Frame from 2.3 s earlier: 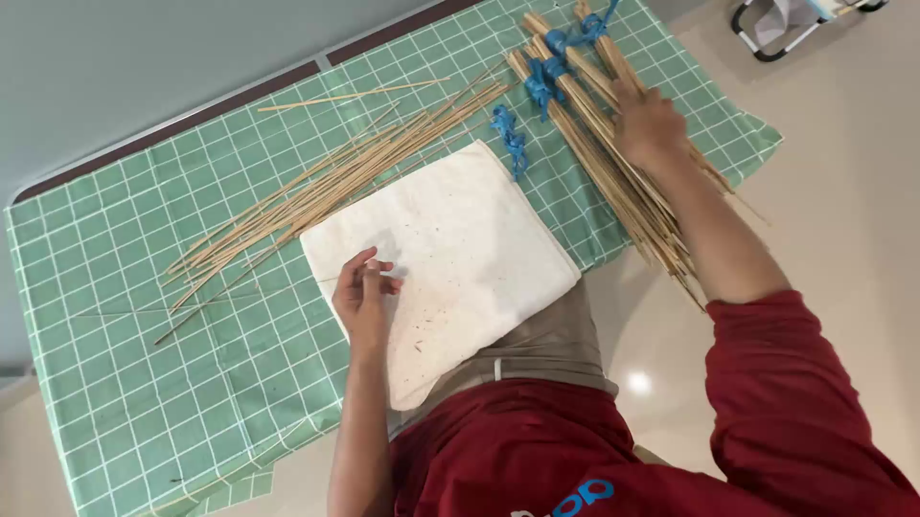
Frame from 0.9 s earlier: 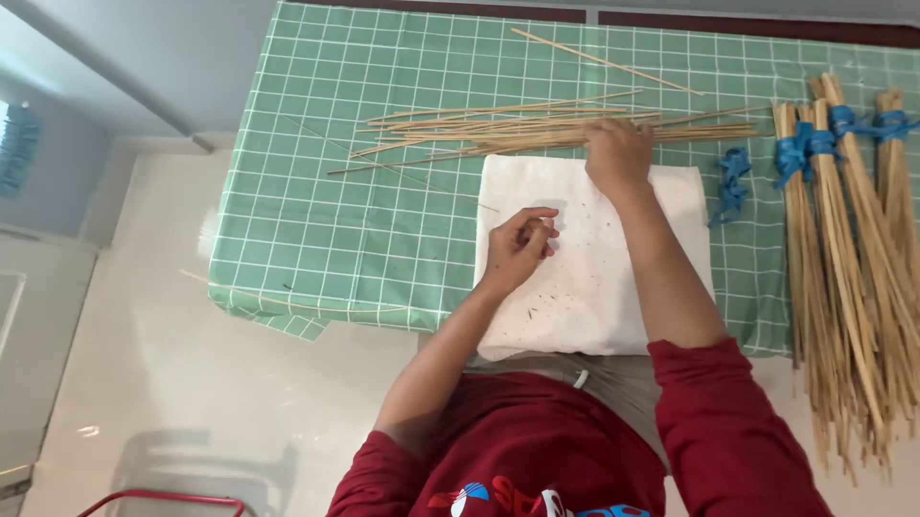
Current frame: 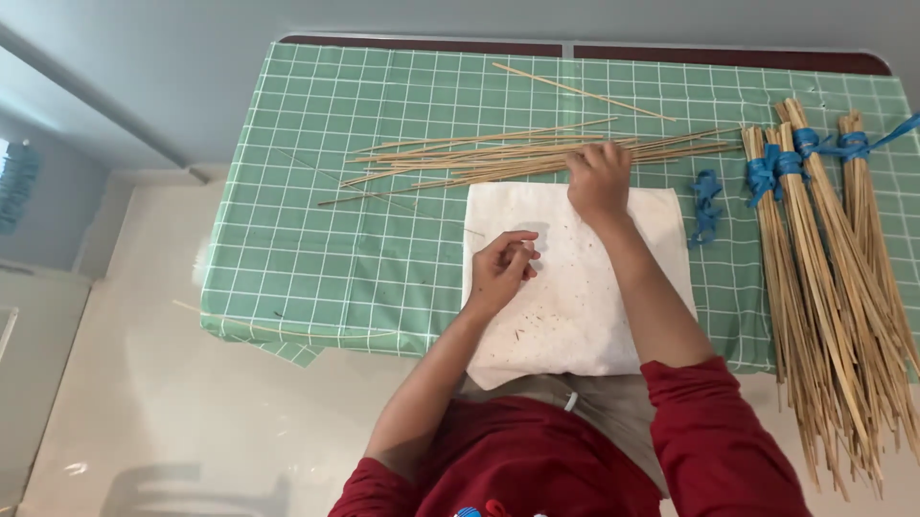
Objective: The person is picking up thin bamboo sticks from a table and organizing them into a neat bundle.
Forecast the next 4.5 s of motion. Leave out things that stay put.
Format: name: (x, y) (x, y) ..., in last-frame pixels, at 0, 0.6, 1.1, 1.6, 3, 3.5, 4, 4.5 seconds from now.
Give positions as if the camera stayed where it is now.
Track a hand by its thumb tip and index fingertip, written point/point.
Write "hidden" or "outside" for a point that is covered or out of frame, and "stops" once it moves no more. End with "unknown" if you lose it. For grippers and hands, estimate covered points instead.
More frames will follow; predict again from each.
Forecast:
bunch of thin bamboo sticks: hidden (545, 217) (526, 218) (478, 220) (509, 230) (507, 226) (511, 224) (516, 223)
left hand: (527, 247)/(535, 240) (522, 194)/(546, 190) (516, 193)/(544, 202) (498, 183)/(529, 195) (551, 203)/(569, 230) (538, 197)/(558, 225) (534, 192)/(562, 219) (527, 193)/(553, 212)
right hand: (576, 164)/(570, 162) (540, 215)/(529, 216) (596, 224)/(588, 224) (587, 236)/(599, 221) (717, 247)/(723, 248) (607, 247)/(606, 243) (627, 230)/(629, 232) (648, 235)/(652, 233)

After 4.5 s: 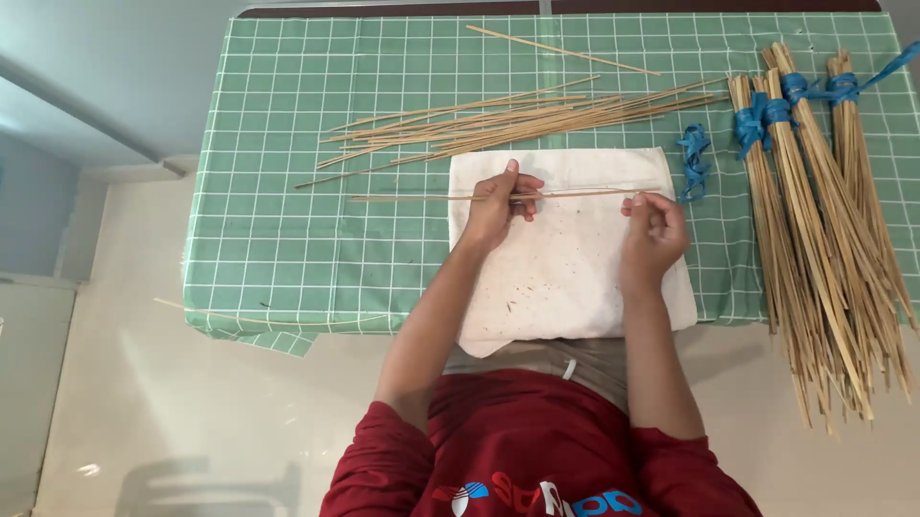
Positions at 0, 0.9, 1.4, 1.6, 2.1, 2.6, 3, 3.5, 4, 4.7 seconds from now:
bunch of thin bamboo sticks: (503, 197) (499, 198) (475, 199) (471, 199) (469, 200) (468, 202) (477, 209) (483, 198) (483, 201) (468, 192)
thin bamboo stick: hidden hidden hidden hidden hidden (561, 100) (509, 179) (489, 175) hidden hidden
left hand: (513, 164)/(541, 182) (518, 166)/(536, 167) (500, 161)/(523, 172) (496, 165)/(517, 184) (500, 166)/(516, 187) (518, 171)/(513, 136) (522, 172)/(532, 164) (506, 164)/(519, 169) (521, 176)/(522, 185) (487, 160)/(519, 184)
right hand: (639, 199)/(643, 197) (645, 200)/(661, 183) (667, 182)/(667, 163) (639, 129)/(638, 117) (590, 121)/(587, 130) (579, 96)/(572, 104) (531, 171)/(529, 173) (671, 173)/(667, 172) (645, 171)/(636, 170) (639, 176)/(633, 169)

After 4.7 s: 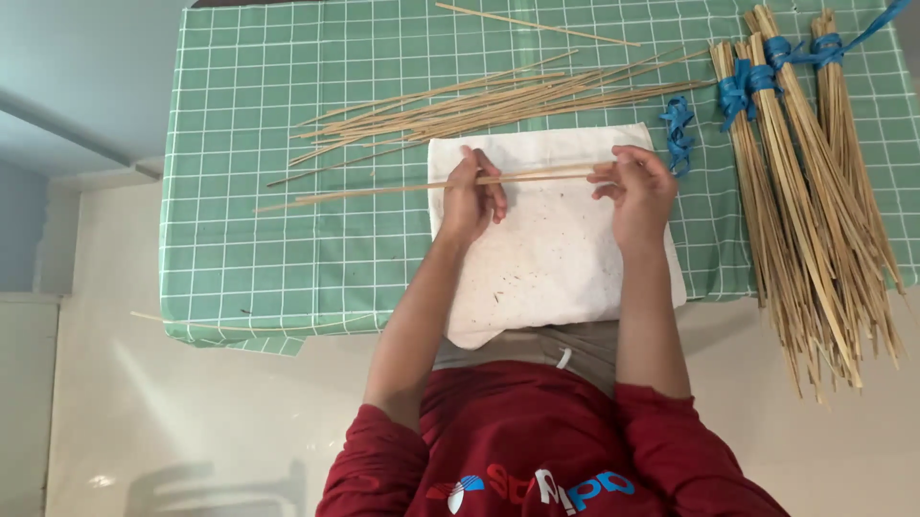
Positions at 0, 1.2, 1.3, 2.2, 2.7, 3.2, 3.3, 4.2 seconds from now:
bunch of thin bamboo sticks: (446, 184) (438, 186) (440, 185) (426, 199) (437, 190) (432, 191) (433, 191) (413, 191)
thin bamboo stick: hidden (538, 103) (521, 119) (468, 172) (455, 169) hidden hidden hidden
left hand: (463, 149)/(499, 172) (460, 148)/(492, 182) (460, 147)/(492, 180) (482, 151)/(509, 163) (458, 148)/(489, 157) (487, 153)/(493, 169) (490, 153)/(496, 170) (506, 161)/(507, 177)
right hand: (622, 158)/(616, 151) (614, 91)/(592, 92) (602, 82)/(587, 87) (550, 160)/(536, 166) (646, 134)/(695, 117) (602, 144)/(592, 122) (594, 148)/(593, 121) (554, 177)/(556, 171)

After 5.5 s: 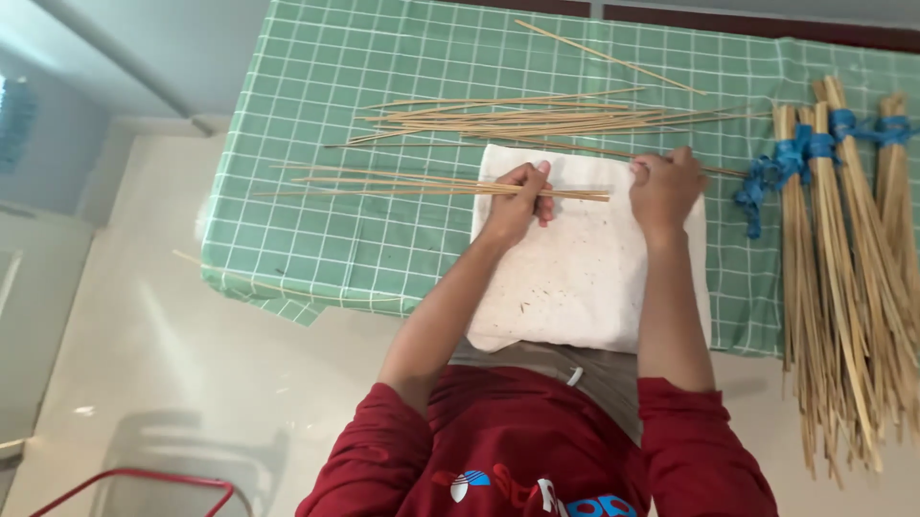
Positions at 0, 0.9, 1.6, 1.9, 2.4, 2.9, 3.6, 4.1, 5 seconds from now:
bunch of thin bamboo sticks: (446, 185) (452, 183) (452, 190) (447, 194) (448, 201) (455, 210) (442, 200) (443, 187) (440, 182)
dark thin bamboo stick: (601, 152) (608, 157) (605, 129) (573, 160) (511, 183) hidden hidden hidden hidden
left hand: (545, 164)/(547, 189) (558, 169)/(560, 196) (559, 170)/(564, 191) (563, 173)/(568, 150) (553, 167)/(575, 168) (560, 173)/(566, 185) (568, 178)/(572, 184) (574, 193)/(574, 194) (573, 188)/(577, 180)
right hand: (636, 168)/(639, 166) (639, 163)/(640, 163) (648, 146)/(629, 131) (613, 163)/(604, 161) (640, 152)/(663, 127) (629, 156)/(632, 130) (599, 182)/(601, 175) (637, 154)/(632, 145) (662, 110)/(658, 105)

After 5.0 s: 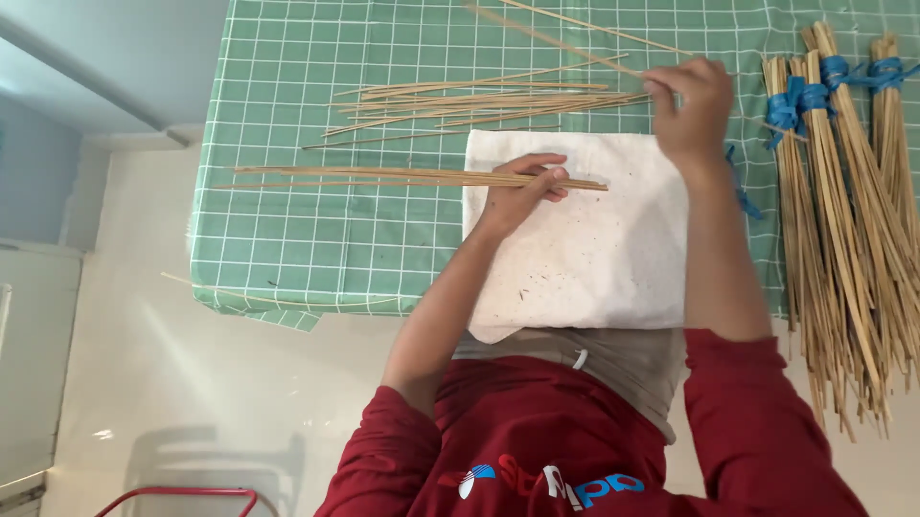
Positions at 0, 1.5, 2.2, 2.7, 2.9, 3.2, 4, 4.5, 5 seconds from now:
bunch of thin bamboo sticks: (424, 177) (425, 182) (431, 181) (435, 174) (436, 179) (435, 179) (424, 170) (431, 159) (427, 158)
thin bamboo stick: (632, 75) (565, 154) (530, 170) (534, 175) (511, 175) hidden hidden hidden hidden
left hand: (562, 170)/(565, 161) (559, 169)/(545, 130) (535, 155)/(553, 163) (541, 159)/(558, 175) (539, 155)/(553, 171) (537, 152)/(551, 167) (547, 162)/(557, 178) stops
right hand: (647, 77)/(643, 72) (569, 150)/(559, 140) (676, 160)/(708, 142) (700, 158)/(725, 151) (693, 159)/(696, 152) (641, 168)/(626, 160) (593, 191)/(597, 185) (588, 202)/(593, 193) (624, 178)/(626, 164)

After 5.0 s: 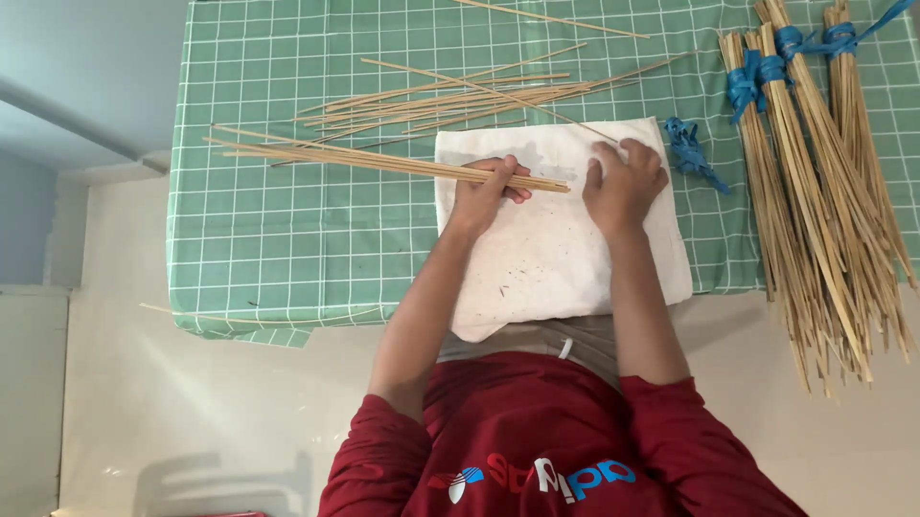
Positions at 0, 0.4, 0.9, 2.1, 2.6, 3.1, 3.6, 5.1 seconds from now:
bunch of thin bamboo sticks: (395, 164) (396, 164) (391, 165) (402, 175) (400, 179) (400, 182) (390, 179) (366, 168)
thin bamboo stick: (493, 92) (477, 102) (538, 82) (456, 171) hidden hidden hidden hidden
left hand: (513, 156)/(527, 170) (514, 155)/(527, 170) (511, 151)/(521, 142) (504, 150)/(524, 159) (503, 149)/(521, 162) (501, 148)/(519, 161) (504, 149)/(522, 161) (519, 154)/(518, 127)
right hand: (596, 165)/(597, 151) (593, 164)/(600, 158) (614, 149)/(630, 138) (605, 155)/(626, 147) (579, 165)/(583, 157) (561, 179)/(564, 165) (600, 163)/(610, 135) (530, 151)/(526, 148)

